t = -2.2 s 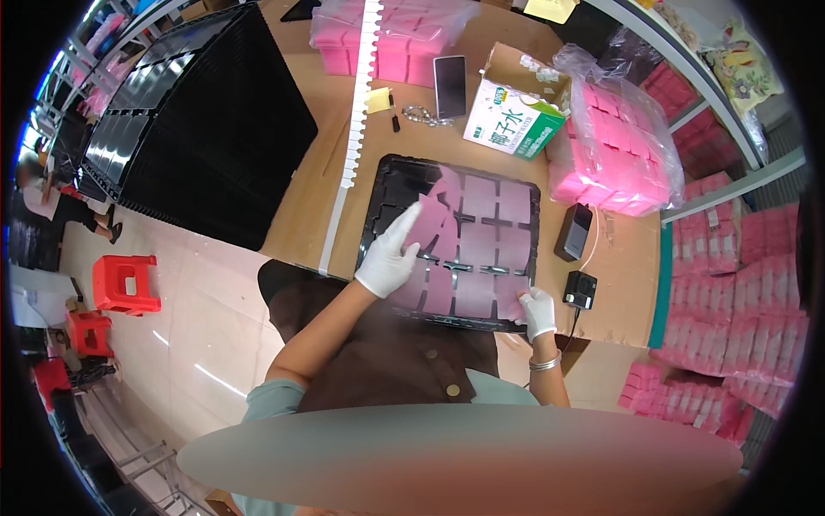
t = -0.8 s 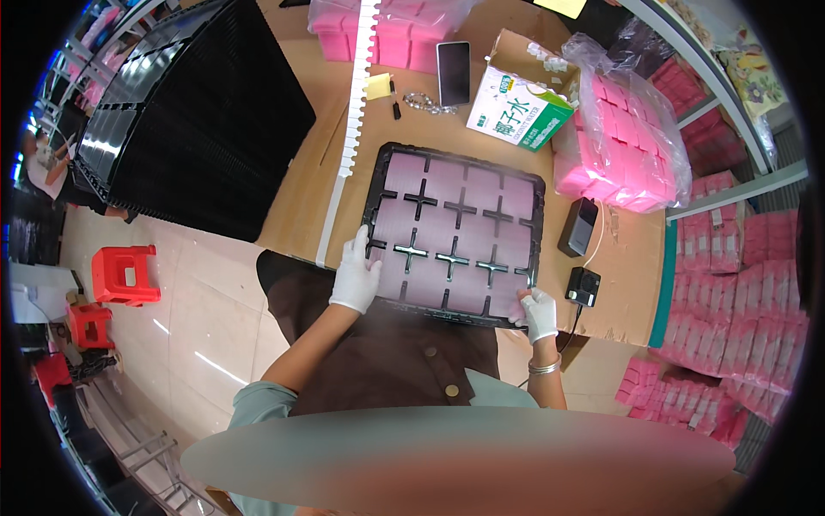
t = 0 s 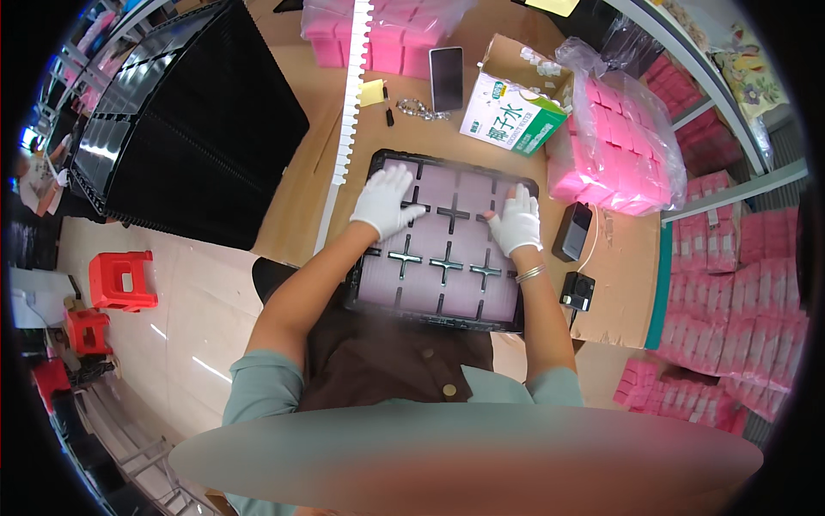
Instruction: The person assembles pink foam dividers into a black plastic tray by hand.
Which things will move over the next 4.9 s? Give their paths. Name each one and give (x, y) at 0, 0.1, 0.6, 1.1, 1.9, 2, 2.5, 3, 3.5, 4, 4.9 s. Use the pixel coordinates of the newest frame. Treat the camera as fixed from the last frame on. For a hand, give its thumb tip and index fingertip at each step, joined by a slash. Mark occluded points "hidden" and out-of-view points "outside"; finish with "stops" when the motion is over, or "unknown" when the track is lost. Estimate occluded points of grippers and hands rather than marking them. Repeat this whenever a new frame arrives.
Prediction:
black plastic tray: (449, 237) (449, 237) (449, 237) (449, 237) (450, 230) (454, 237) hidden (124, 94) (118, 109) stops
white strip of adhesive tabs: (349, 114) (349, 114) (349, 114) (349, 114) (349, 114) (349, 114) (349, 114) (367, 84) (366, 113) (312, 120) (333, 112)
left hand: (420, 205)/(410, 173) (417, 193)/(404, 165) (414, 188)/(401, 164) (360, 309)/(374, 288) (372, 272)/(345, 250) (371, 270)/(353, 257) unknown
right hand: (486, 215)/(516, 190) (486, 219)/(516, 192) (490, 204)/(516, 179) (504, 318)/(504, 300) (515, 291)/(536, 280) (527, 292)/(546, 281) (411, 200)/(415, 181) (356, 181)/(357, 177) (390, 196)/(391, 196) (402, 181)/(405, 176) (380, 188)/(381, 187)

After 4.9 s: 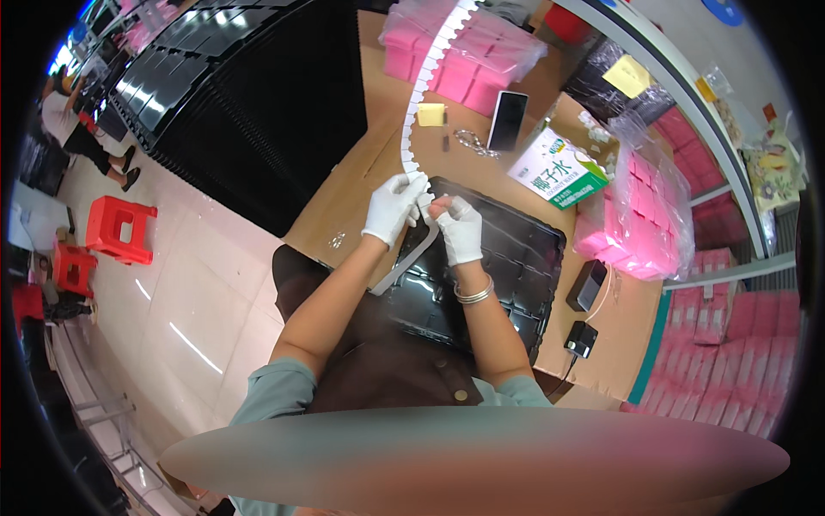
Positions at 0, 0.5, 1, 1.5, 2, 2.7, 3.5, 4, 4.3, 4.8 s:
white strip of adhesive tabs: (409, 126) (420, 123) (437, 128) (405, 140) (402, 146) (412, 148) (413, 145) (412, 137) (410, 137) (403, 131)
small white adhesive tab: hidden (547, 241) (547, 240) (547, 240) (547, 240) (547, 240) (547, 240) (549, 242) (546, 241) (541, 223)
left hand: (422, 182)/(424, 191) (428, 179)/(428, 189) (442, 189)/(442, 198) (418, 175)/(422, 184) (411, 184)/(411, 195) (410, 183)/(418, 186) (404, 184)/(409, 191) (401, 188)/(403, 196) (399, 187)/(402, 197) (390, 182)/(394, 191)
right hand: (430, 210)/(432, 209) (548, 237)/(549, 237) (457, 216)/(461, 209) (452, 244)/(456, 238) (407, 294)/(420, 279) (503, 266)/(505, 264) (530, 340)/(531, 336) (552, 239)/(552, 238) (550, 238)/(551, 236) (542, 221)/(541, 220)

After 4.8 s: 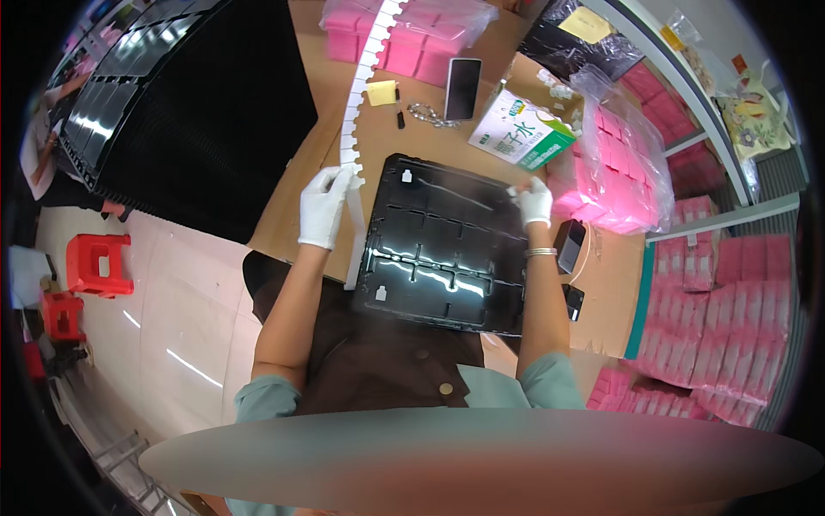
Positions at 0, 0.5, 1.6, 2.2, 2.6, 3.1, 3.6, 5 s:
pink foam divider sheet: hidden hidden hidden hidden hidden (639, 167) (434, 222) (455, 243)
white strip of adhesive tabs: (352, 114) (349, 109) (375, 103) stops
left hand: (347, 169)/(353, 178) (321, 186)/(325, 180) (386, 259)/(383, 242) (391, 248)/(387, 234) (384, 255)/(386, 250) (411, 253)/(418, 236) (423, 228)/(424, 225) (391, 268)/(370, 229)
right hand: (514, 188)/(513, 188) (417, 174)/(417, 173) (398, 291)/(391, 287) (562, 97)/(561, 92) (608, 173)/(608, 169) (651, 169)/(644, 174) (490, 246)/(504, 232) (511, 303)/(504, 307)

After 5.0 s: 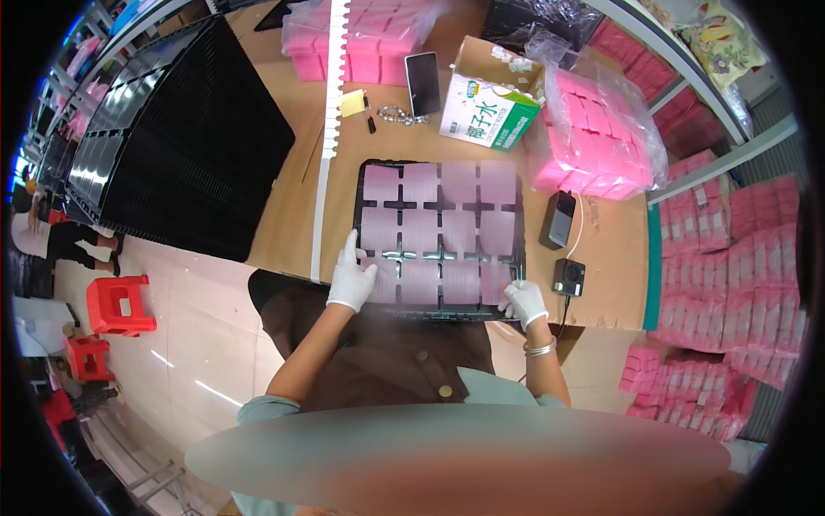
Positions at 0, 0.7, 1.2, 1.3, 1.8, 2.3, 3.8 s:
left hand: (378, 267)/(354, 233) (378, 270)/(360, 239) (419, 215)/(410, 187) (409, 209)/(395, 180) (388, 220)/(381, 205) (361, 327)/(372, 301) unknown
right hand: (507, 286)/(502, 291) (522, 279)/(531, 280) (471, 208)/(497, 182) (475, 206)/(500, 180) (492, 254)/(511, 219) (490, 331)/(490, 309) (368, 107)/(370, 100)

